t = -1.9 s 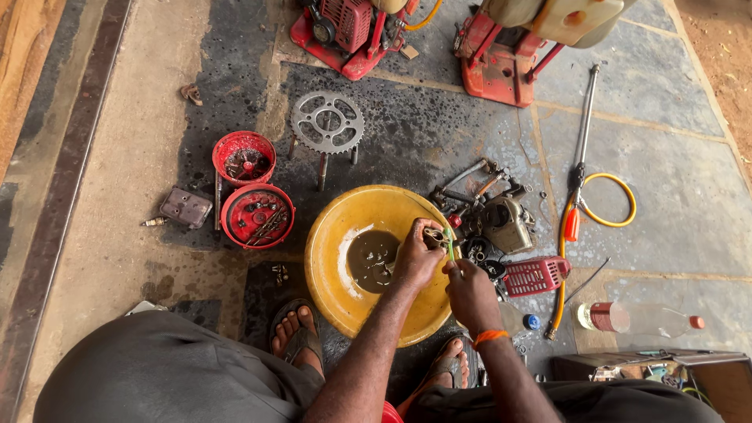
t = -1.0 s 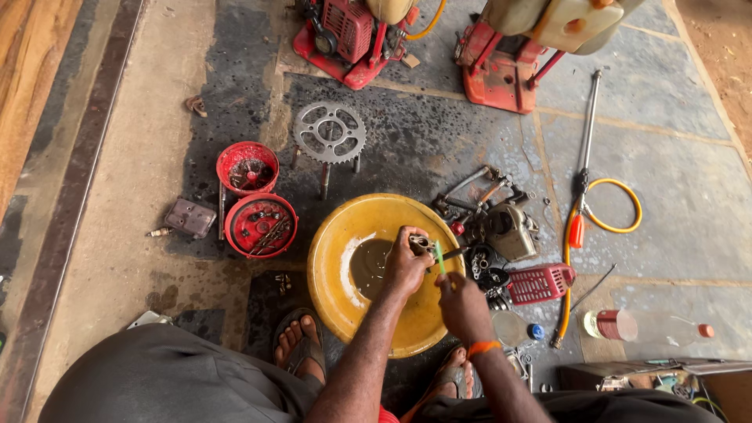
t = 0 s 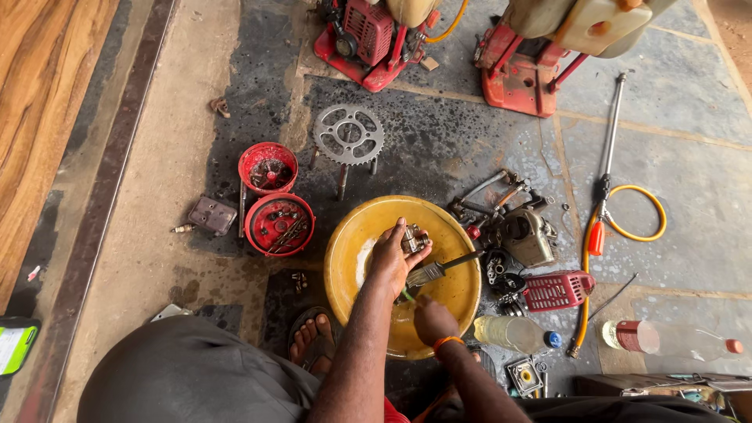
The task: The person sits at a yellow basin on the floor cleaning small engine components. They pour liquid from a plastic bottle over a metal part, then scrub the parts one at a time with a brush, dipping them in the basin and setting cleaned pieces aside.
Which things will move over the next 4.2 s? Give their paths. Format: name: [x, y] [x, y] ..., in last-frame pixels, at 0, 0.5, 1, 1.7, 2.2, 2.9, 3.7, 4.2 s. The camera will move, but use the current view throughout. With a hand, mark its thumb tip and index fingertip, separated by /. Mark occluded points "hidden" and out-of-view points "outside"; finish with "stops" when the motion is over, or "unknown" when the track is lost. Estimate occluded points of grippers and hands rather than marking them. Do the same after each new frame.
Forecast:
small metal carburetor: [414, 240] [425, 251] [435, 251] [441, 253] [434, 258] [426, 257] [403, 242] [399, 244]
green toothbrush: [409, 296] [440, 262] [444, 260] [449, 259] [444, 261] [432, 268] [446, 249] [400, 297]
left hand: [400, 221]/[410, 226] [416, 229]/[424, 235] [424, 231]/[434, 236] [435, 234]/[439, 230] [433, 237]/[436, 234] [421, 237]/[428, 236] [392, 229]/[411, 224] [387, 219]/[405, 218]
right hand: [414, 304]/[415, 301] [444, 277]/[446, 280] [445, 275]/[443, 283] [450, 275]/[446, 287] [444, 279]/[442, 291] [439, 281]/[440, 283] [447, 265]/[442, 277] [408, 301]/[410, 304]

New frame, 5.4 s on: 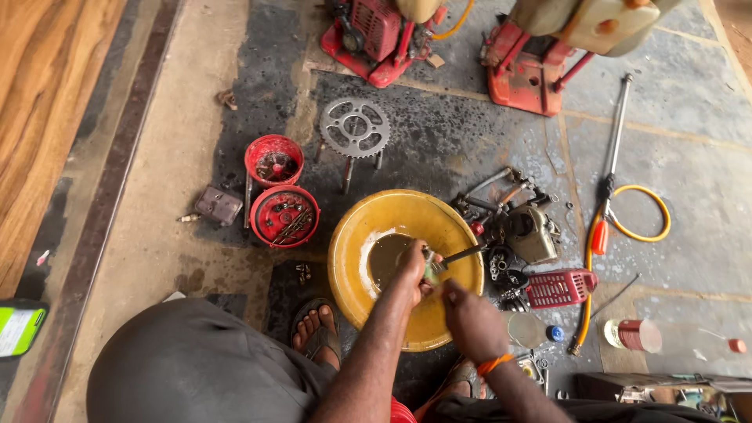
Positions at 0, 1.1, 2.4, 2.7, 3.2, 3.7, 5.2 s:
small metal carburetor: [430, 264] [425, 262] [431, 247] [429, 250] [435, 255] [436, 253] [419, 238]
left hand: [423, 238]/[440, 256] [420, 238]/[437, 253] [426, 227]/[444, 228] [424, 231]/[442, 232] [431, 234]/[450, 236] [429, 235]/[448, 238] [406, 215]/[433, 220]
right hand: [443, 289]/[449, 290] [446, 280]/[451, 282] [440, 281]/[447, 285] [442, 291]/[451, 294] [449, 293]/[456, 296] [448, 294]/[457, 300] [425, 287]/[422, 286]

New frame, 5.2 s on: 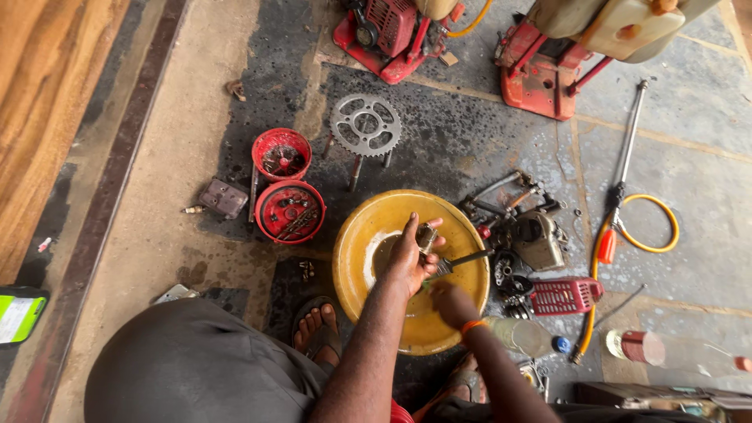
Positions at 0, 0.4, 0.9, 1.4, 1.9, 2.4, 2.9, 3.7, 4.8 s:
small metal carburetor: [424, 240] [446, 254] [446, 254] [452, 257] [435, 258] [433, 244] [409, 241] [432, 244] [432, 248]
green toothbrush: [430, 284] [457, 258] [455, 268] [453, 278] [446, 278] [452, 243] [455, 249] [449, 252] [452, 263]
left hand: [413, 215]/[439, 221] [439, 228]/[454, 241] [443, 241]/[454, 254] [447, 243]/[457, 257] [433, 241]/[442, 244] [420, 220]/[432, 223] [410, 222]/[413, 227] [432, 225]/[434, 232] [441, 234]/[445, 240]
right hand: [427, 288]/[424, 286] [466, 271]/[470, 268] [466, 280]/[464, 286] [457, 290]/[448, 301] [456, 298]/[450, 298] [445, 260]/[443, 260] [448, 258]/[450, 263] [451, 270]/[445, 281] [458, 276]/[461, 286]

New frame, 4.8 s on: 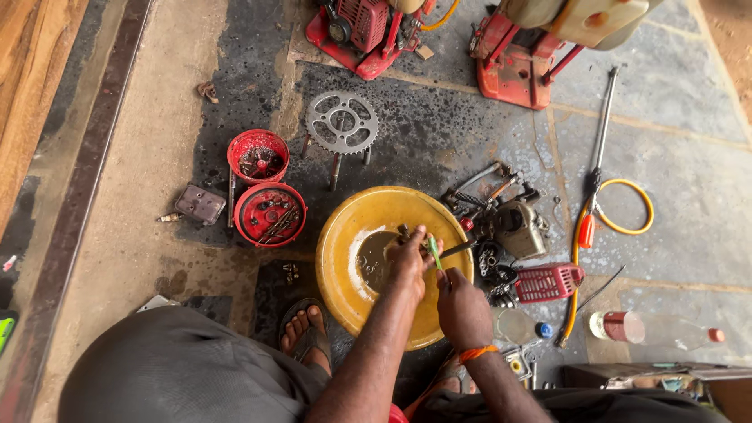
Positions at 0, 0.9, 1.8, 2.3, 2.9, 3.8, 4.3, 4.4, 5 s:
small metal carburetor: [417, 243] [411, 243] [380, 225] [393, 224] [420, 241] [415, 254] [411, 254] [419, 254] [386, 231]
green toothbrush: [437, 257] [429, 260] [409, 273] [424, 248] [438, 257] [430, 269] [426, 271] [433, 265] [415, 271]
left hand: [425, 229]/[430, 235] [418, 226]/[422, 232] [380, 210]/[385, 214] [391, 207]/[395, 216] [423, 224]/[425, 234] [419, 228]/[425, 238] [416, 234]/[423, 245] [416, 233]/[423, 243] [386, 217]/[389, 221]
right hand: [444, 269]/[447, 279] [436, 273]/[441, 280] [420, 281]/[424, 284] [428, 263]/[422, 279] [438, 272]/[443, 278] [433, 286]/[440, 292] [431, 288]/[436, 294] [433, 286]/[438, 294] [422, 284]/[426, 285]

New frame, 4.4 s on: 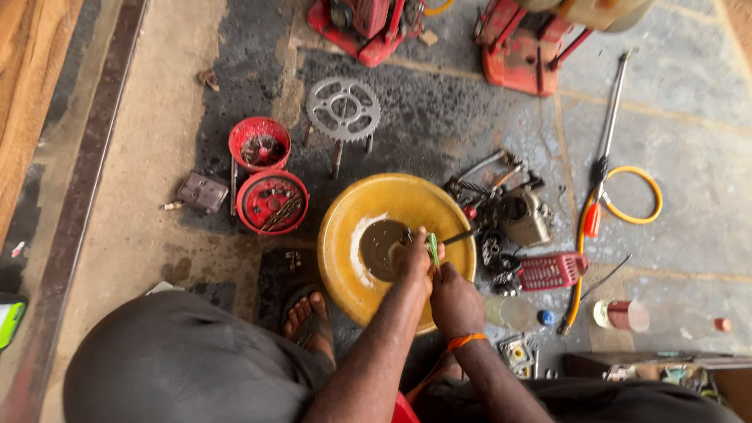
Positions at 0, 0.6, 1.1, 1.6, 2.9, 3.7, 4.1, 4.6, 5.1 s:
small metal carburetor: [421, 243] [388, 219] [398, 222] [423, 238] [424, 229] [419, 237] [414, 239] [417, 239] [416, 231]
green toothbrush: [435, 254] [417, 260] [425, 237] [436, 244] [440, 240] [434, 251] [427, 259] [432, 253] [433, 255]
left hand: [418, 222]/[426, 232] [388, 205]/[391, 209] [400, 195]/[401, 209] [430, 215]/[427, 236] [427, 202]/[428, 220] [425, 217]/[423, 237] [423, 221]/[423, 239] [423, 221]/[423, 238] [422, 208]/[422, 226]
right hand: [434, 275]/[440, 282] [424, 272]/[428, 274] [427, 255]/[418, 263] [437, 263]/[436, 269] [445, 260]/[441, 273] [437, 270]/[440, 276] [434, 272]/[439, 277] [435, 276]/[438, 278] [432, 258]/[436, 264]

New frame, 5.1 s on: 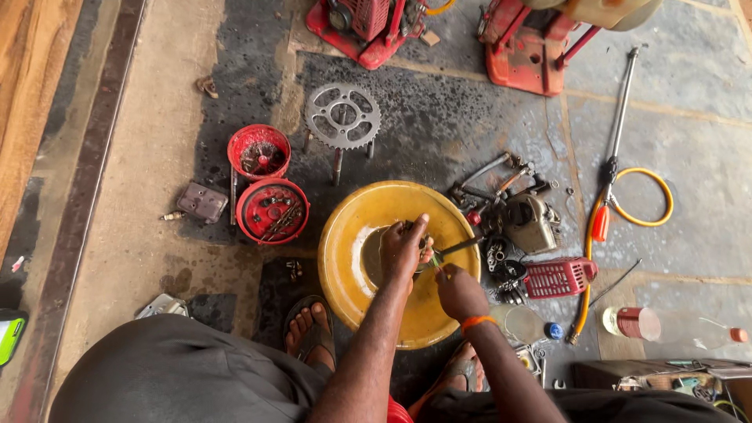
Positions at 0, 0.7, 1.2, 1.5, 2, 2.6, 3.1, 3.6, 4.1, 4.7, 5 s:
small metal carburetor: [418, 239] [410, 238] [426, 246] [429, 239] [416, 238] [430, 239] [428, 243] [419, 244] [413, 224] [414, 219] [427, 242]
green toothbrush: [437, 261] [444, 240] [438, 269] [437, 262] [456, 253] [438, 249] [438, 251] [426, 265] [435, 261] [453, 236] [434, 260]
left hand: [425, 215]/[425, 233] [404, 214]/[414, 218] [428, 226]/[426, 244] [431, 215]/[429, 234] [392, 198]/[417, 230] [419, 208]/[433, 237] [414, 211]/[430, 243] [409, 209]/[421, 238] [385, 192]/[419, 216] [402, 186]/[422, 208] [428, 209]/[425, 229]
right hand: [436, 265]/[440, 270] [451, 260]/[440, 268] [448, 287]/[450, 288] [448, 278]/[445, 289] [461, 264]/[451, 282] [435, 271]/[441, 277] [436, 276]/[442, 282] [435, 274]/[441, 280] [437, 275]/[442, 275] [457, 256]/[446, 263] [442, 275]/[444, 276]

